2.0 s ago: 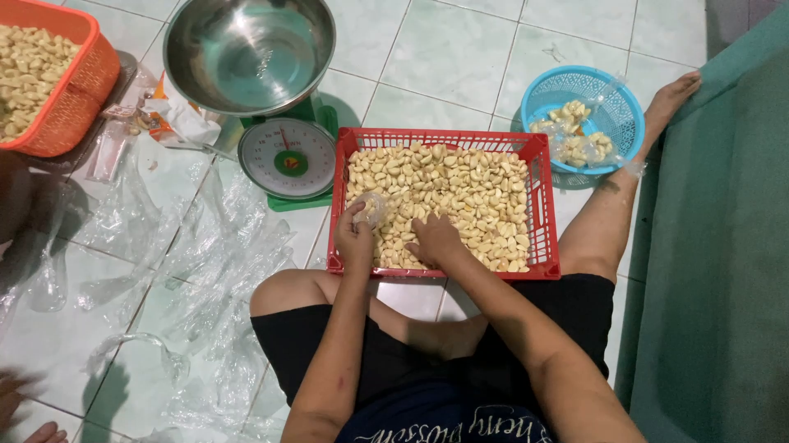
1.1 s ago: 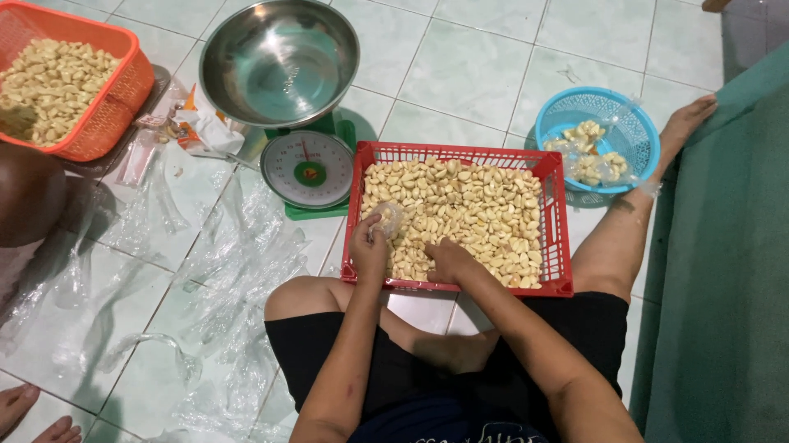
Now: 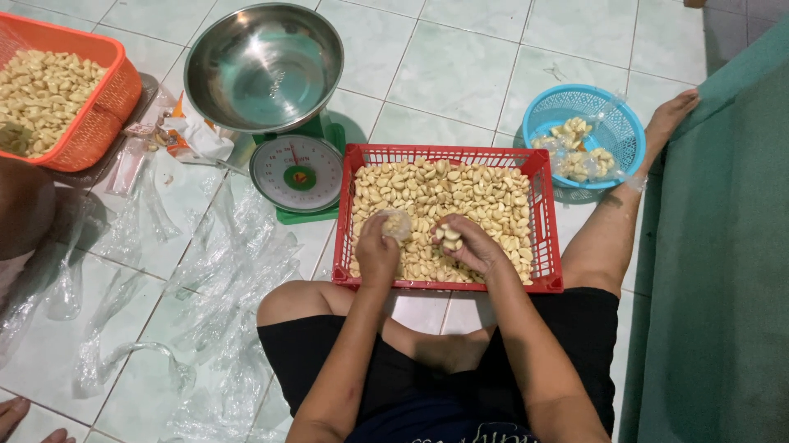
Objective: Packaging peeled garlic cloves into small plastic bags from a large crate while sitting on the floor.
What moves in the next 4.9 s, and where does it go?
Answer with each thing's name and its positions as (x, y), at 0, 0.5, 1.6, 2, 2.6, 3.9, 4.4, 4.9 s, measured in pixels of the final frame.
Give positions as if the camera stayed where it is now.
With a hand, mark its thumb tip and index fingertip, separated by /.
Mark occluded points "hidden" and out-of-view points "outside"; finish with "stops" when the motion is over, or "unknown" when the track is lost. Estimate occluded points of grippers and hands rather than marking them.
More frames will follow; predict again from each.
clear plastic bag of garlic cloves: (394, 226) (432, 235) (430, 230) (386, 232) (390, 233) (439, 239) (430, 240) (409, 237)
handful of peeled garlic cloves: (449, 236) (452, 213) hidden hidden hidden hidden hidden hidden
left hand: (385, 241)/(387, 219) (425, 244)/(427, 227) (423, 245)/(422, 221) (375, 246)/(374, 221) (383, 249)/(383, 223) (432, 250)/(433, 225) (420, 247)/(420, 223) (400, 248)/(404, 224)
right hand: (447, 221)/(439, 222) (470, 197)/(457, 191) (471, 196)/(450, 210) (449, 244)/(465, 229) (436, 264)/(442, 250) (463, 207)/(452, 210) (443, 223)/(436, 228) (425, 277)/(435, 255)

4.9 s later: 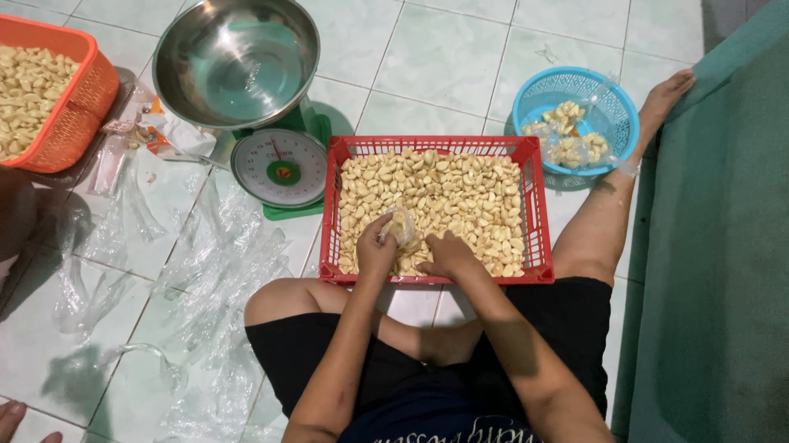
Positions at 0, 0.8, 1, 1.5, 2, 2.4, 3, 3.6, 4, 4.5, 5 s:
clear plastic bag of garlic cloves: (399, 228) (398, 225) (396, 225) (407, 224) (424, 230) (410, 226) (398, 224) (396, 217) (397, 217) (402, 218) (411, 228)
handful of peeled garlic cloves: hidden hidden hidden (453, 227) (430, 219) hidden hidden hidden hidden hidden hidden
left hand: (390, 240)/(393, 215) (387, 240)/(391, 215) (386, 241)/(388, 214) (395, 242)/(397, 214) (418, 240)/(421, 213) (399, 242)/(402, 213) (386, 238)/(394, 208) (380, 232)/(385, 208) (381, 232)/(384, 205) (393, 232)/(398, 205) (394, 229)/(406, 215)
right hand: (417, 268)/(427, 245) (418, 271)/(421, 247) (425, 264)/(427, 255) (457, 205)/(443, 203) (442, 190)/(427, 203) (460, 183)/(443, 190) (401, 266)/(414, 239) (416, 259)/(411, 250) (422, 245)/(421, 235) (416, 205)/(411, 193) (419, 218)/(421, 211)

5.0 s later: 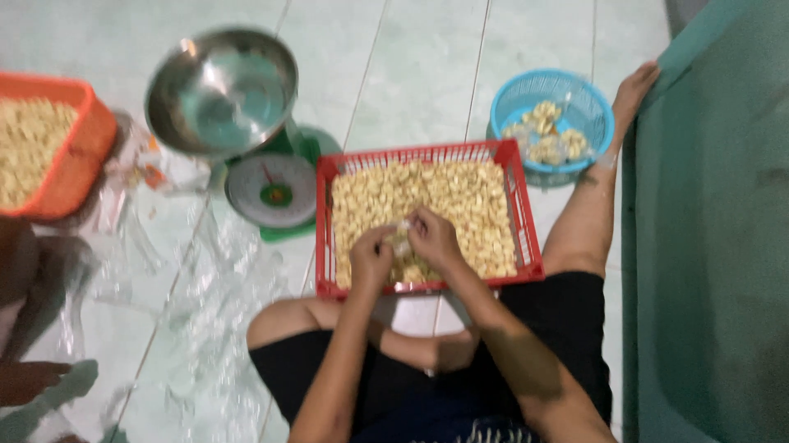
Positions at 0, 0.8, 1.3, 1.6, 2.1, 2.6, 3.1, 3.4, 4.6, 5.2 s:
clear plastic bag of garlic cloves: (402, 241) (375, 185) (413, 241) (417, 240) (414, 245) (412, 233) (416, 242) (417, 242) (273, 107) (243, 103)
left hand: (386, 244)/(396, 229) (368, 203)/(372, 200) (400, 223)/(404, 212) (414, 235)/(414, 223) (388, 229)/(393, 208) (388, 218)/(389, 213) (390, 220)/(397, 217) (387, 219)/(393, 216) (223, 27)/(249, 41) (223, 57)/(242, 69)
right hand: (410, 231)/(410, 224) (417, 239)/(417, 227) (414, 220)/(411, 202) (421, 220)/(419, 213) (424, 222)/(420, 198) (437, 198)/(434, 193) (431, 210)/(427, 204) (438, 204)/(430, 195) (429, 255)/(424, 249) (426, 258)/(422, 252)

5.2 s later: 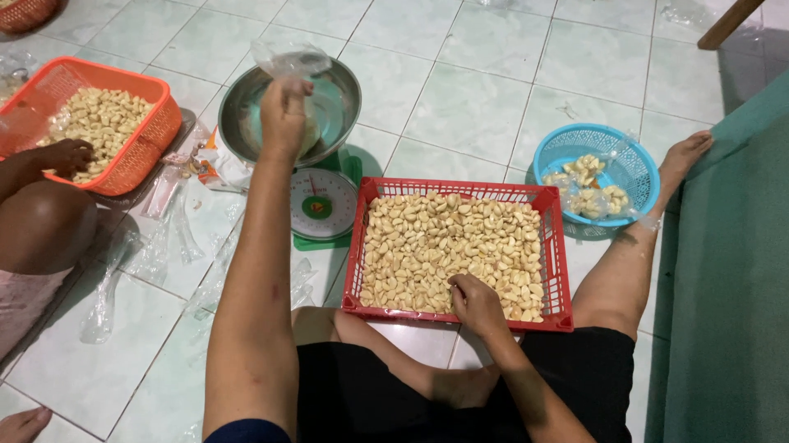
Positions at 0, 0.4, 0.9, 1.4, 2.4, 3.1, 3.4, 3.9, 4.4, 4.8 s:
clear plastic bag of garlic cloves: (303, 121) (300, 141) (310, 143) (310, 143) (381, 185) (472, 251) (464, 256) (468, 258) (461, 254) (462, 290)
left hand: (297, 80)/(310, 92) (331, 160)/(347, 137) (414, 271)/(414, 270) (346, 206)/(322, 183) (381, 140)/(384, 148) (467, 259)/(475, 273) (464, 266)/(470, 281) (460, 265)/(464, 279) (464, 272)/(469, 283) (463, 282)/(468, 288)
right hand: (452, 291)/(449, 285) (449, 292)/(447, 286) (449, 293)/(447, 289) (449, 295)/(448, 289) (458, 265)/(462, 255) (505, 233)/(507, 225) (469, 240)/(471, 238) (483, 226)/(482, 222) (479, 244)/(478, 234) (471, 275)/(457, 260)

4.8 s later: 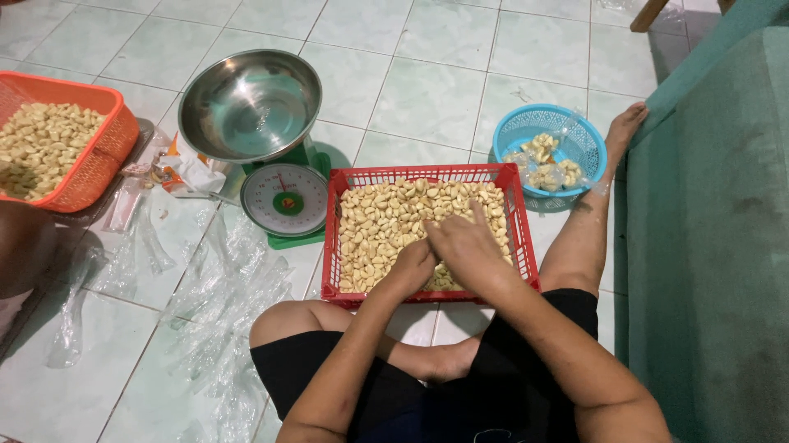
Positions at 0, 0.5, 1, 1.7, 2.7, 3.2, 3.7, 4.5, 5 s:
clear plastic bag of garlic cloves: (438, 262) (435, 266) (441, 245) (451, 300) (414, 266) (413, 269) (419, 273) (425, 274) (528, 141)
left hand: (437, 253)/(442, 259) (442, 249)/(451, 241) (436, 231)/(441, 232) (450, 245)/(452, 242) (410, 244)/(410, 240) (410, 247)/(409, 239) (414, 251)/(418, 256) (418, 250)/(427, 253) (411, 269)/(413, 266)
right hand: (444, 243)/(429, 231) (442, 256)/(431, 231) (464, 232)/(463, 220) (444, 237)/(451, 234) (418, 253)/(421, 246) (418, 249)/(419, 246) (423, 255)/(420, 250) (429, 249)/(427, 246) (556, 113)/(556, 110)

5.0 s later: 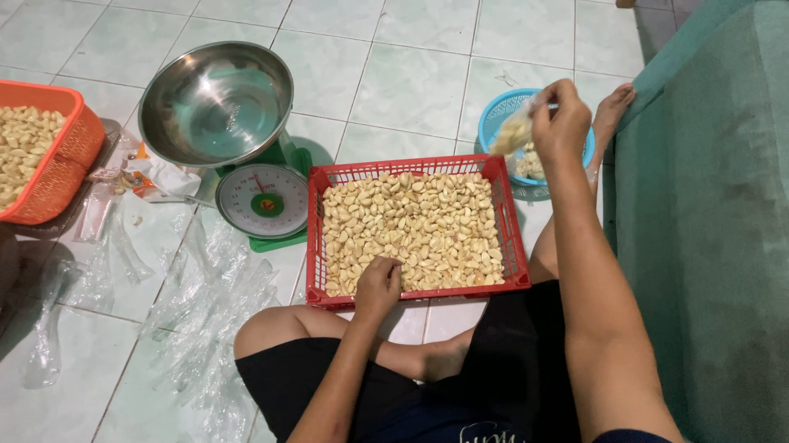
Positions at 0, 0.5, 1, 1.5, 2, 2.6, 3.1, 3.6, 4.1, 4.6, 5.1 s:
clear plastic bag of garlic cloves: (514, 133) (514, 152) stops
empty clear plastic bag: hidden hidden hidden hidden hidden hidden hidden (219, 276) (213, 265) (276, 229) (334, 234)
left hand: (399, 268)/(402, 265) (404, 272)/(401, 270) (407, 276)/(400, 282) (408, 282)/(404, 286) (407, 280)/(403, 286) (405, 276)/(403, 284) (393, 269)/(400, 263) (238, 300)/(227, 302) (230, 277)/(231, 278) (253, 218)/(256, 222) (275, 213)/(273, 217)
right hand: (543, 101)/(542, 98) (529, 172)/(532, 171) (484, 213)/(479, 208) (452, 255)/(449, 253) (520, 186)/(524, 184) (522, 190)/(533, 164) (537, 201)/(534, 183) (508, 230)/(505, 218) (510, 230)/(508, 215) (372, 299)/(379, 239) (416, 266)/(420, 258)

